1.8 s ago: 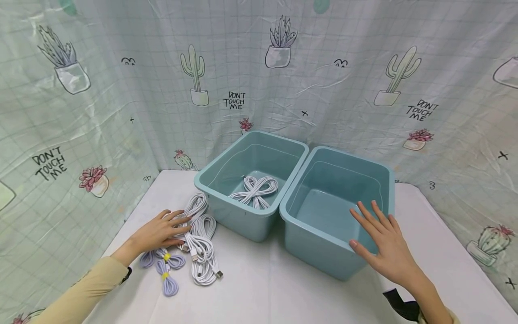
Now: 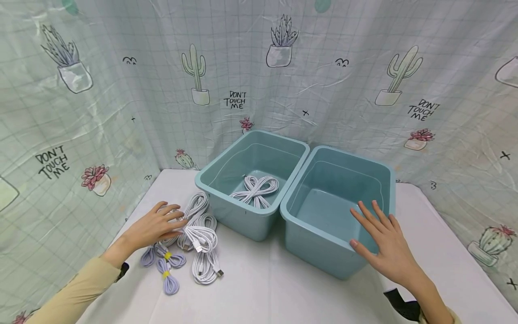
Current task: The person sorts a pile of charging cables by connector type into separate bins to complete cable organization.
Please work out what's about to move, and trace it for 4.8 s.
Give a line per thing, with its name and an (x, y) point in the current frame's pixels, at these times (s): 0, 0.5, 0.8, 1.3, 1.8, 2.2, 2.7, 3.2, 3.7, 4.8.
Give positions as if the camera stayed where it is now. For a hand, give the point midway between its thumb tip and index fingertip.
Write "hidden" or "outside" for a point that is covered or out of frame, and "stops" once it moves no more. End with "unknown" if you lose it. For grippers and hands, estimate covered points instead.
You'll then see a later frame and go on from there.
white coiled charging cable: (186, 232) (190, 226) (193, 223) (195, 214) (194, 203) (200, 189) (221, 175) (239, 166) (244, 165) (254, 156)
left hand: (182, 230) (183, 225) (186, 221) (190, 214) (188, 203) (193, 190) (215, 175) (231, 166) (236, 164) (251, 157)
right hand: (350, 227) (350, 226) (350, 226) (350, 226) (349, 227) (345, 218) (338, 216) (359, 202) stops

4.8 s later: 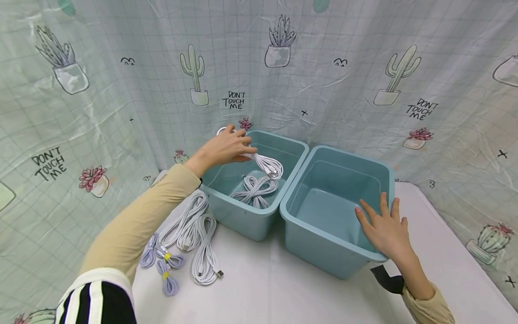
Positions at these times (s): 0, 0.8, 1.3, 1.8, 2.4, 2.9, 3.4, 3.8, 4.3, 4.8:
white coiled charging cable: (253, 157) (248, 191) stops
left hand: (250, 158) (252, 158) (239, 168) (218, 179) (192, 196) (188, 214) (202, 239) (206, 248) (205, 250) (206, 252)

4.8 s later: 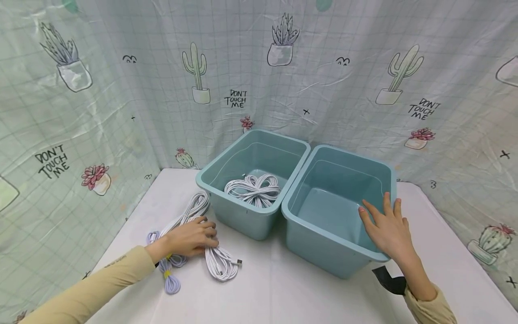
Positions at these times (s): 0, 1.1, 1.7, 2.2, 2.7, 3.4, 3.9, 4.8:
white coiled charging cable: (211, 248) (211, 233) (203, 213) (202, 190) (216, 161) (238, 144) (253, 142) (256, 189)
left hand: (208, 250) (210, 235) (201, 214) (202, 191) (215, 164) (239, 146) (252, 145) (248, 153)

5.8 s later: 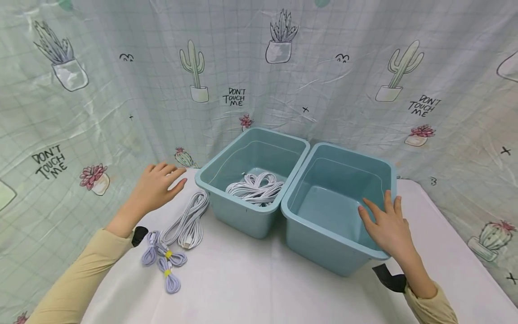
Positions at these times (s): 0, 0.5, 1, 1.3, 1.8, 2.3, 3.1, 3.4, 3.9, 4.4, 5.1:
white coiled charging cable: (185, 217) (185, 217) (185, 217) (185, 217) (183, 217) (174, 206) (156, 195) (151, 184) (153, 168) (169, 156) (218, 143)
left hand: (183, 177) (174, 196) (181, 209) (186, 214) (186, 213) (179, 205) (161, 193) (157, 183) (157, 167) (173, 154) (222, 143)

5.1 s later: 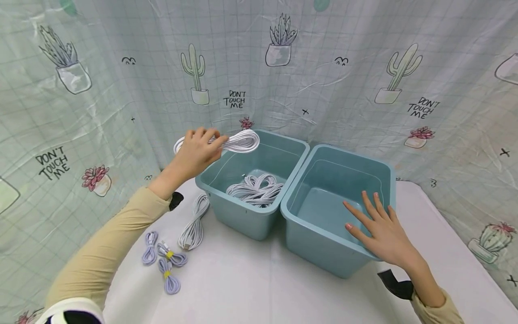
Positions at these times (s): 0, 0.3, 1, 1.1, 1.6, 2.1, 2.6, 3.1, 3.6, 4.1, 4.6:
white coiled charging cable: (219, 144) (236, 140) (256, 138) (257, 138) (253, 183) stops
left hand: (223, 144) (240, 140) (259, 138) (260, 138) (263, 137) (257, 142) (238, 150) (211, 165) (190, 197) (197, 221) (199, 226)

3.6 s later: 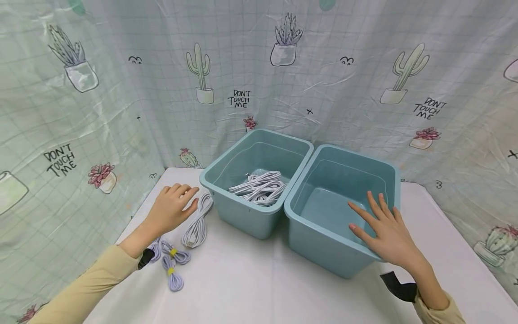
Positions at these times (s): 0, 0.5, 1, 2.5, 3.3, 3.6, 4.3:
white coiled charging cable: (199, 221) (199, 221) (199, 221) (189, 213) (177, 205) (169, 196) (158, 170)
left hand: (194, 195) (201, 219) (203, 225) (192, 218) (174, 209) (167, 200) (155, 174)

